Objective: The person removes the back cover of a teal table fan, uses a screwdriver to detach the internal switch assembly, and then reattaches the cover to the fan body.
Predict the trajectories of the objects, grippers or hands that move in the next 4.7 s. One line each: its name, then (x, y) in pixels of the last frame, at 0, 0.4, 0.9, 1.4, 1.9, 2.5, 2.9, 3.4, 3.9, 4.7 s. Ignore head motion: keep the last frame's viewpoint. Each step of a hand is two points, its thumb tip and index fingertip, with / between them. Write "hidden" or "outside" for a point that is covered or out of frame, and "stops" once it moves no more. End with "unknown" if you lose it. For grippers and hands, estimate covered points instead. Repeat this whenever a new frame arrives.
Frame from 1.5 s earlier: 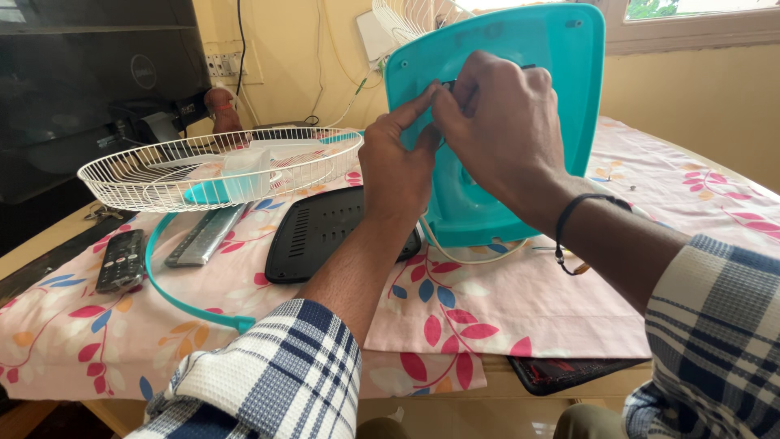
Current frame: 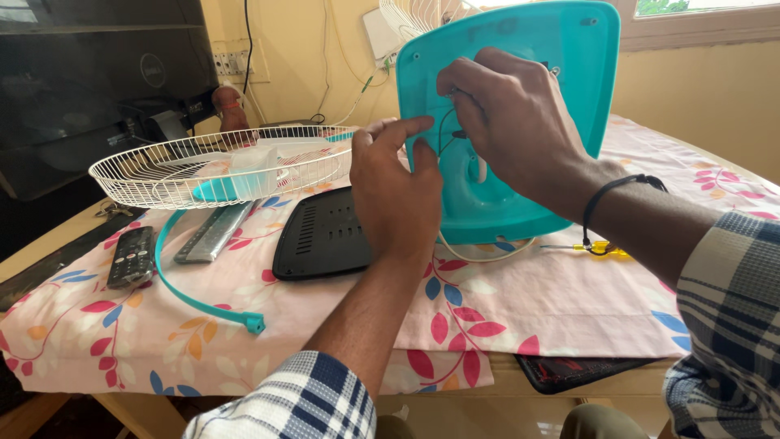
small metal screw: hidden (452, 91) hidden hidden hidden (429, 188) (417, 198) (521, 204) hidden hidden
left hand: (421, 143)/(428, 122) (449, 94)/(450, 94) (461, 85)/(457, 108) (459, 97)/(464, 111) (454, 93)/(453, 95) (421, 175)/(421, 188) (428, 205)/(413, 195) (523, 205)/(495, 172) (467, 186)/(445, 161) (472, 187)/(455, 161)
right hand: (456, 94)/(449, 88) (457, 93)/(454, 78) (470, 93)/(474, 89) (485, 113)/(473, 100) (478, 109)/(461, 98) (447, 208)/(431, 195) (480, 201)/(471, 193) (535, 200)/(526, 210) (647, 199)/(641, 194) (636, 212)/(630, 172)

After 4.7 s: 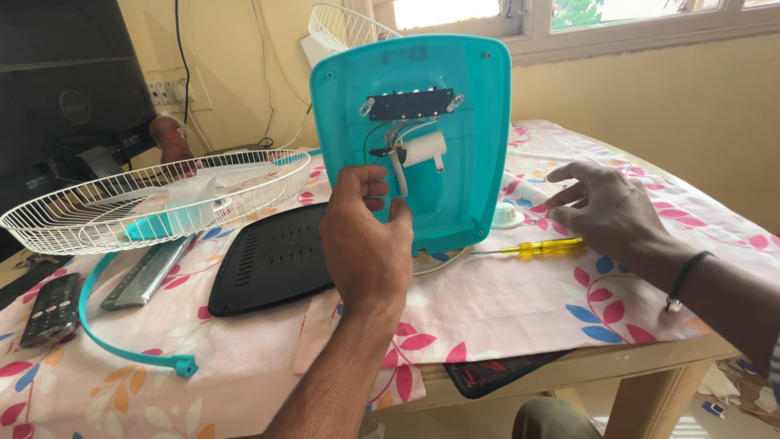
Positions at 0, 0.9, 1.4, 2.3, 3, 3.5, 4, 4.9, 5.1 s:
yellow screwdriver: (536, 249) (505, 227) (490, 172) (511, 138) (496, 130) (494, 127) (495, 126) (496, 120) (495, 115)
left hand: (400, 202)/(382, 179) (394, 198)/(363, 168) (419, 179)/(390, 151) (439, 115)/(399, 40) (437, 107)/(387, 46) (441, 107)/(387, 45) stops
right hand: (558, 212)/(550, 175) (528, 217)/(534, 242) (522, 178)/(503, 182) (526, 143)/(525, 131) (510, 139)/(503, 126) (512, 132)/(495, 125) (516, 130)/(497, 120) (518, 118)/(503, 121) (518, 107)/(504, 113)

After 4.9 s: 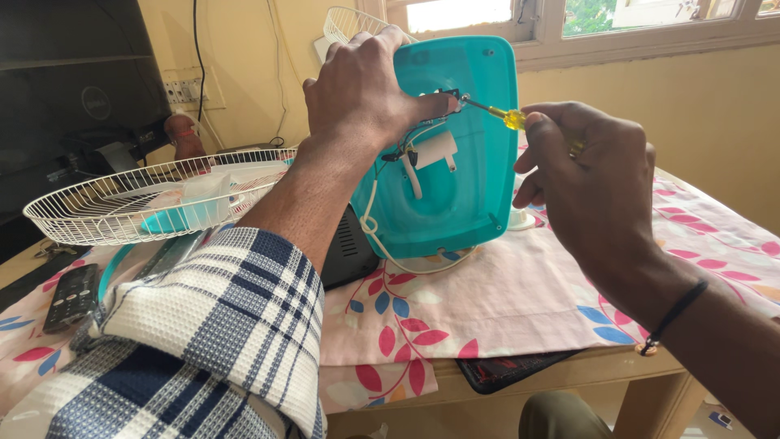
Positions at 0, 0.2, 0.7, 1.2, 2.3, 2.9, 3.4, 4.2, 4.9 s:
yellow screwdriver: (516, 119) (515, 114) (502, 107) (487, 104) (502, 112) (482, 107) (512, 122) (507, 126) (499, 106)
right hand: (536, 119)/(520, 122) (537, 108)/(521, 114) (503, 112)/(502, 107) (516, 128)/(488, 94) (518, 106)/(518, 90) (498, 132)/(493, 116) (507, 136)/(505, 105) (519, 128)/(500, 124) (509, 107)/(502, 105)

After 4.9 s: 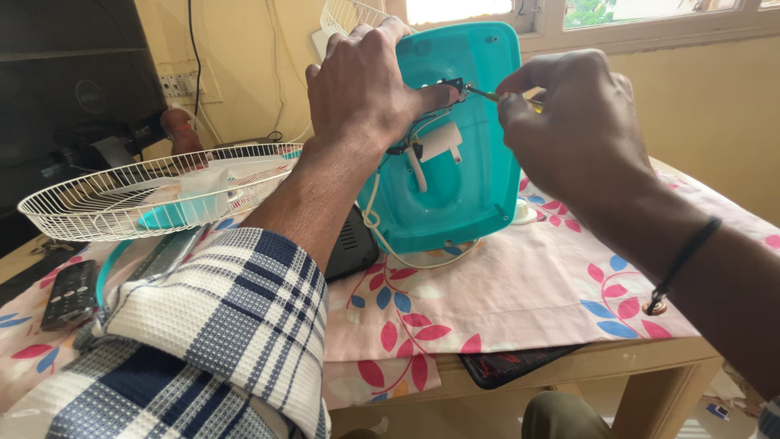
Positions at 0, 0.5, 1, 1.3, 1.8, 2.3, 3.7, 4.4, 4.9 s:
yellow screwdriver: (500, 99) (476, 88) (494, 105) (496, 126) (504, 128) (488, 101) (492, 105) (505, 113) (498, 115)
right hand: (510, 100)/(503, 98) (497, 107)/(483, 91) (505, 110)/(502, 97) (499, 124)/(484, 135) (507, 106)/(477, 122) (492, 98)/(490, 124) (502, 105)/(490, 112) (507, 105)/(511, 137) (508, 109)/(478, 120)

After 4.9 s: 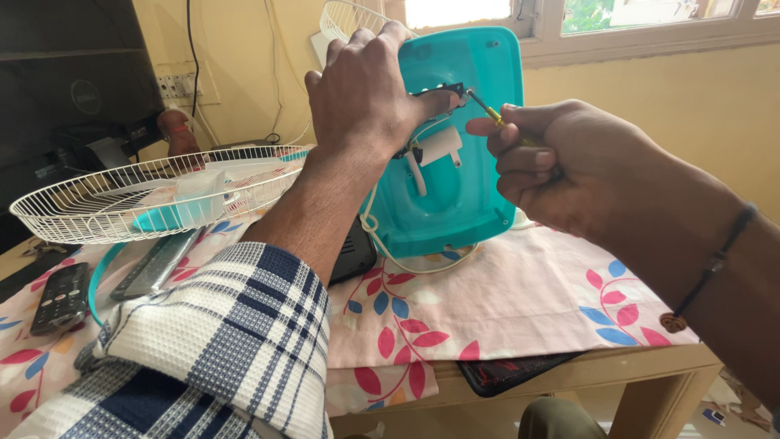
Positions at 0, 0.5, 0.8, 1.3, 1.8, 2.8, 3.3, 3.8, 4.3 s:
yellow screwdriver: (500, 121) (491, 112) (503, 111) (519, 119) (505, 149) (534, 130) (509, 139) (505, 113) (512, 113)
left hand: (459, 103)/(402, 43) (453, 104)/(403, 51) (451, 92)/(408, 6) (500, 99)/(481, 138) (486, 101)/(491, 110) (430, 101)/(397, 65) (408, 110)/(403, 95) (409, 112)/(405, 104) (407, 112)/(401, 106)
right hand: (509, 115)/(479, 125) (492, 124)/(499, 133) (499, 116)/(502, 117) (498, 118)/(500, 131) (538, 121)/(497, 155) (560, 121)/(515, 143) (522, 123)/(484, 149) (512, 103)/(518, 121) (489, 111)/(505, 92)

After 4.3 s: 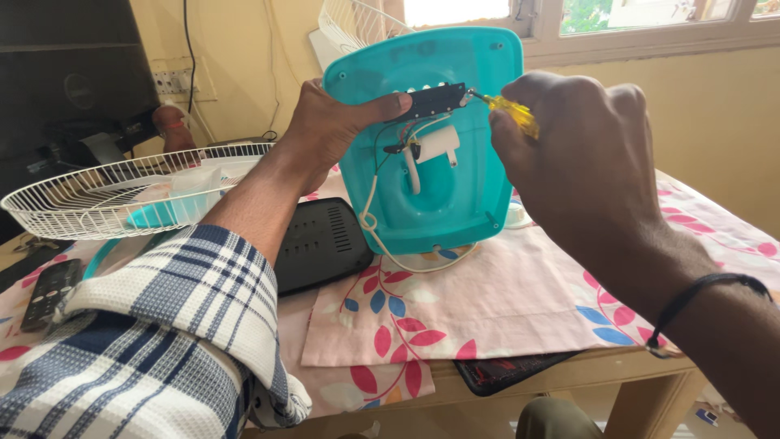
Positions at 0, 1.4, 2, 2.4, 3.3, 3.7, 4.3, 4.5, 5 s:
yellow screwdriver: (508, 110) (493, 125) (499, 118) (503, 118) (524, 111) (511, 118) (514, 113) (522, 111) (512, 113)
right hand: (486, 107)/(502, 89) (507, 116)/(488, 140) (504, 138)/(506, 108) (520, 113)/(503, 136) (513, 118)/(521, 89) (530, 115)/(519, 124) (508, 121)/(502, 97) (529, 115)/(511, 92) (509, 121)/(508, 91)

